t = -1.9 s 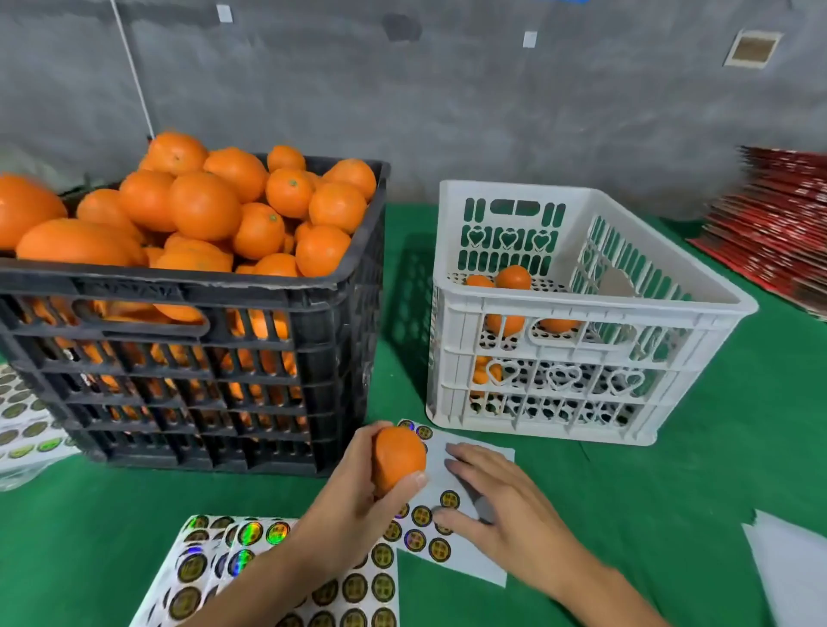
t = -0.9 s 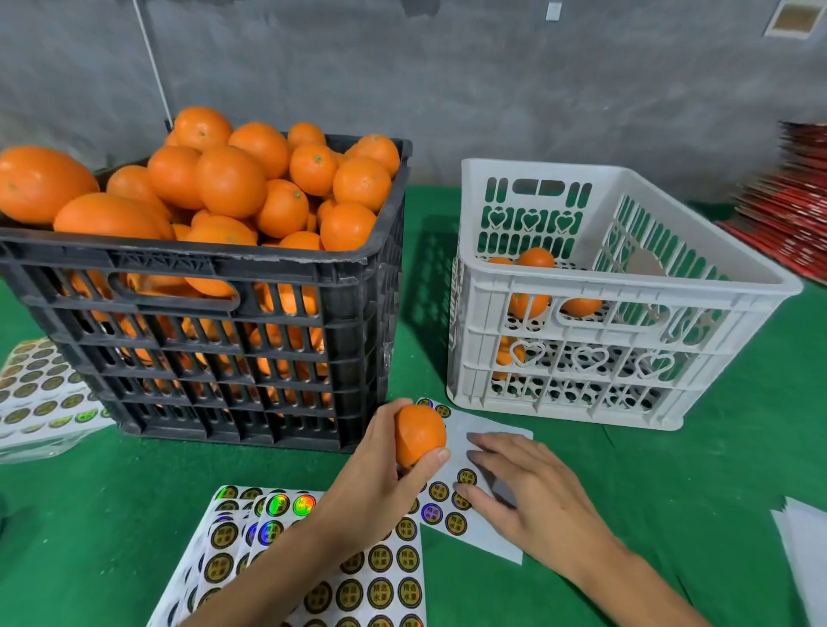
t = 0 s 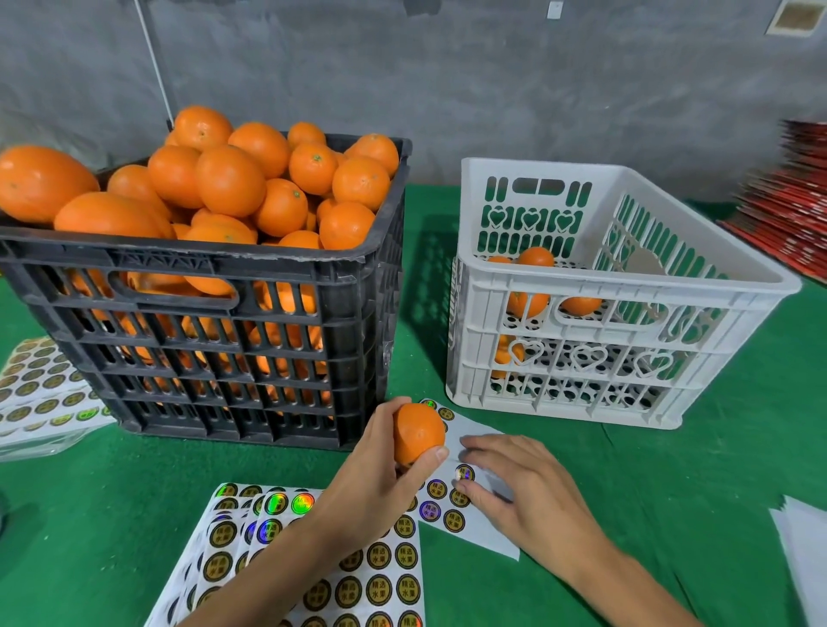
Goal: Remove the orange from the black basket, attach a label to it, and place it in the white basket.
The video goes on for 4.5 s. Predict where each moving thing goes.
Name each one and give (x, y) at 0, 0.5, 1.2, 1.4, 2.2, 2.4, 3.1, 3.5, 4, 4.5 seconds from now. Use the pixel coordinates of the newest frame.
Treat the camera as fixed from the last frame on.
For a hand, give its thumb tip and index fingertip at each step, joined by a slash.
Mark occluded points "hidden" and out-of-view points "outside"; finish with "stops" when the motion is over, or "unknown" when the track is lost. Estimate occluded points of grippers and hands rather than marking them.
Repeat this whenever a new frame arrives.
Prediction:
orange: (417, 433) (418, 433) (419, 438) (418, 435) (417, 430) (435, 416) hidden hidden hidden hidden
orange: (360, 182) (360, 182) (360, 182) (360, 182) (360, 182) (360, 182) (374, 173) (370, 187) (440, 223) (415, 419)
partly used sticker sheet: (461, 480) (460, 481) (479, 476) (479, 476) (479, 476) (479, 476) (479, 476) (479, 476) (479, 476) (467, 481)
round gold sticker: (464, 473) (458, 458) (448, 434) (443, 431) hidden hidden hidden hidden hidden hidden
left hand: (445, 451)/(418, 396) (443, 450)/(418, 398) (446, 462)/(426, 401) (444, 458)/(424, 401) (431, 434)/(418, 392) (437, 423)/(431, 372) (388, 169)/(388, 144) (378, 197)/(370, 163) (478, 259)/(437, 147) (444, 455)/(418, 384)
right hand: (457, 488)/(456, 456) (455, 493)/(448, 480) (459, 455)/(439, 429) (441, 465)/(441, 409) (420, 504)/(448, 408) (427, 474)/(462, 385) (490, 252)/(510, 217) (467, 266)/(476, 248) (417, 275)/(494, 167) (443, 537)/(444, 421)

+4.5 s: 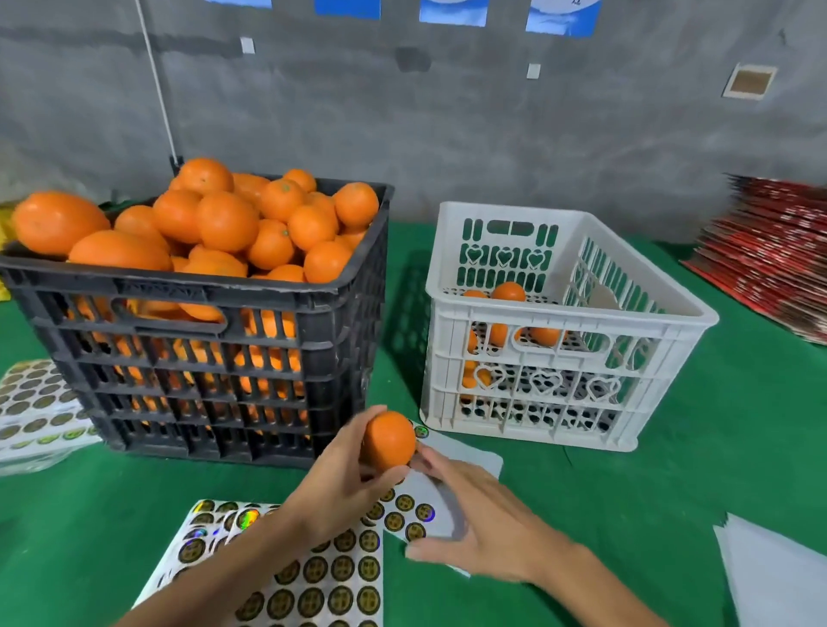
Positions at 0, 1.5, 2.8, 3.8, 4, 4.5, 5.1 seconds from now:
orange: (388, 440) (396, 453) (402, 462) (405, 424) (450, 316) hidden hidden
orange: (313, 226) (313, 226) (313, 226) (313, 226) (313, 226) (313, 226) (336, 222)
left hand: (410, 471)/(390, 406) (413, 489)/(401, 418) (417, 505)/(410, 431) (424, 464)/(400, 380) (445, 355)/(434, 266) (402, 214)/(382, 204) (332, 240)/(357, 206)
right hand: (407, 548)/(413, 440) (418, 525)/(413, 490) (451, 451)/(450, 450) (397, 472)/(437, 400) (447, 353)/(489, 297) (422, 278)/(429, 244) (363, 284)/(370, 241)

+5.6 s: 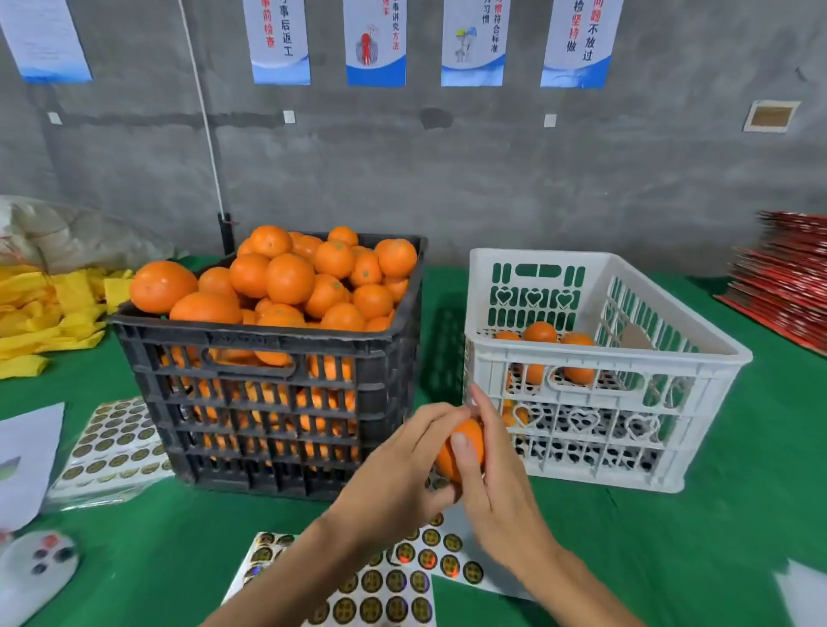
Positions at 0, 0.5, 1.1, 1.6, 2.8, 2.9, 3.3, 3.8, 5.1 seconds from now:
orange: (461, 449) (433, 489) (435, 498) (434, 497) (436, 502) (435, 503) (436, 505) (434, 504) hidden
partly used sticker sheet: (459, 543) (472, 521) (470, 527) (471, 530) (468, 533) (469, 533) (468, 535) (469, 546) (469, 546)
left hand: (466, 481)/(476, 409) (449, 522)/(433, 454) (448, 533)/(441, 465) (449, 531)/(439, 465) (449, 540)/(442, 471) (448, 542)/(442, 471) (448, 543)/(443, 473) (449, 536)/(441, 471) (338, 289)/(330, 263)
right hand: (457, 436)/(469, 380) (446, 574)/(440, 517) (457, 545)/(447, 534) (446, 574)/(443, 542) (451, 548)/(451, 558) (451, 546)/(451, 558) (458, 537)/(458, 552) (450, 520)/(453, 490) (441, 361)/(469, 319)

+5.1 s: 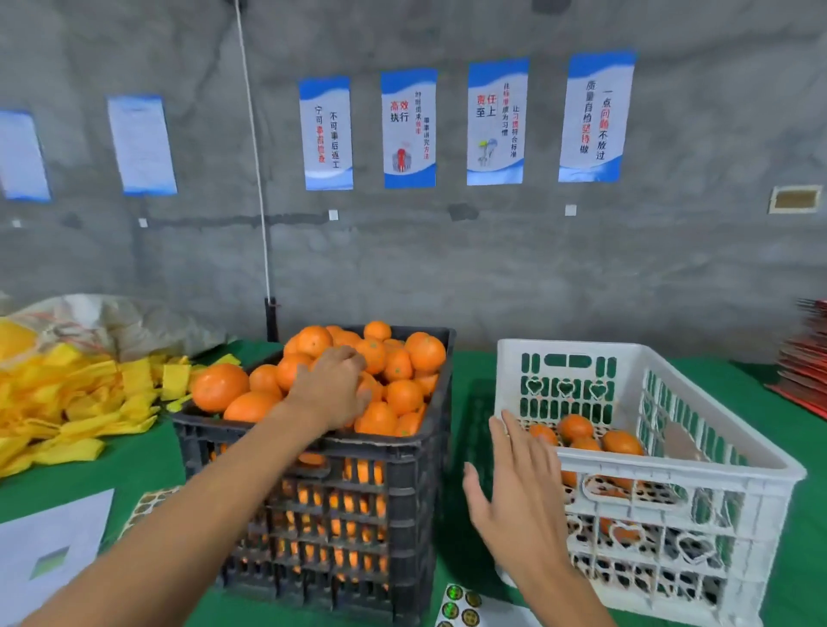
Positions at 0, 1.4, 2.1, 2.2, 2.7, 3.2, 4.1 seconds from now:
orange: (333, 371) (451, 618) (451, 621) (451, 621) (451, 625) (451, 623) (450, 613)
partly used sticker sheet: (481, 614) outside outside outside outside outside outside
left hand: (371, 388)/(365, 362) outside/(460, 575) outside/(461, 576) outside/(460, 575) outside/(462, 577) outside/(460, 581) outside/(455, 566)
right hand: (468, 464)/(495, 419) outside outside outside outside outside outside/(470, 583)

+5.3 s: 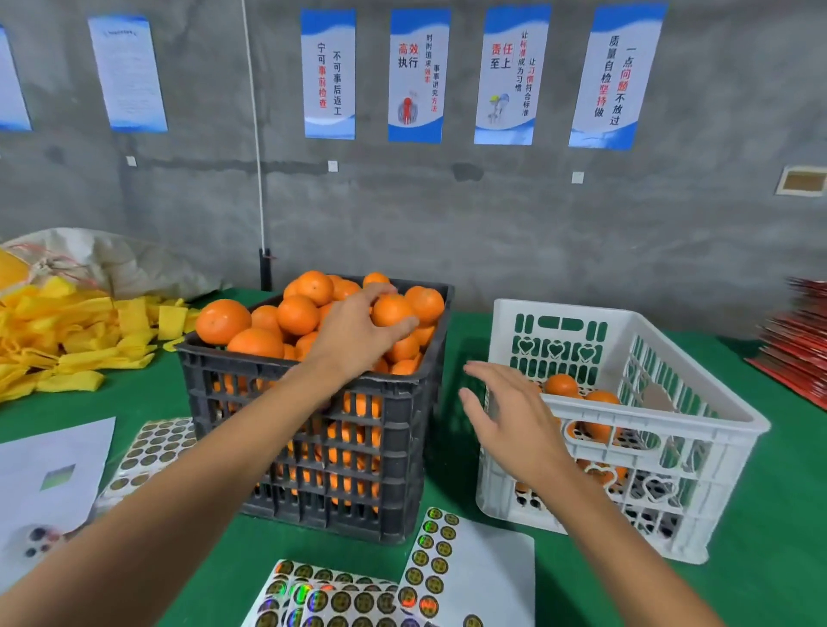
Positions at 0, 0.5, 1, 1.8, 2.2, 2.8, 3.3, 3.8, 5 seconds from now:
orange: (393, 313) (430, 573) (432, 591) (430, 593) (430, 585) (428, 576) (429, 562) (433, 569) (448, 535)
partly used sticker sheet: (470, 578) (477, 585) (475, 585) (480, 591) (481, 579) (484, 578) (477, 562) (484, 566) (492, 560)
round gold sticker: (473, 622) (473, 622) (473, 622) outside outside outside outside outside (472, 539)
left hand: (415, 322)/(397, 293) (451, 596)/(447, 532) (447, 605)/(445, 552) (447, 602)/(440, 551) (443, 594)/(436, 546) (443, 589)/(436, 547) (443, 590)/(434, 537) (445, 588)/(436, 543) (455, 545)/(445, 500)
right hand: (463, 388)/(464, 362) outside/(473, 597) outside/(466, 615) outside/(466, 623) outside/(465, 614) outside/(462, 613) outside/(464, 602) outside/(466, 625) (484, 531)/(470, 531)

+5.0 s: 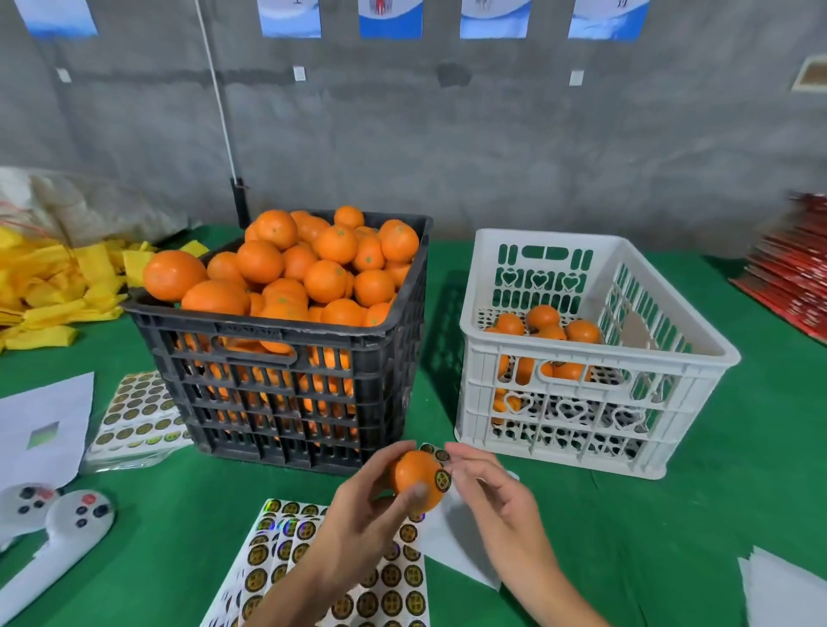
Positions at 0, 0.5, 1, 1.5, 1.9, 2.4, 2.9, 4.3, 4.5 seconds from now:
orange: (417, 480) (518, 289) hidden hidden hidden hidden hidden hidden hidden
orange: (283, 319) (283, 319) (278, 316) (361, 304) (408, 481) (407, 483) (399, 483) stops
partly used sticker sheet: (459, 520) (459, 520) (459, 520) (459, 520) (459, 520) (453, 501) (455, 507) (464, 502) (468, 506)
left hand: (425, 486)/(418, 443) (527, 282)/(503, 256) (310, 319)/(277, 305) (389, 332)/(375, 263) (432, 510)/(423, 454) (424, 500)/(407, 454) (416, 493)/(400, 453) stops
right hand: (454, 472)/(440, 472) (523, 321)/(549, 280) (474, 343)/(480, 310) (409, 366)/(416, 325) (413, 524)/(437, 470) (413, 512)/(424, 501) (420, 501)/(423, 489) (427, 506)/(429, 495) (420, 501)/(429, 474)

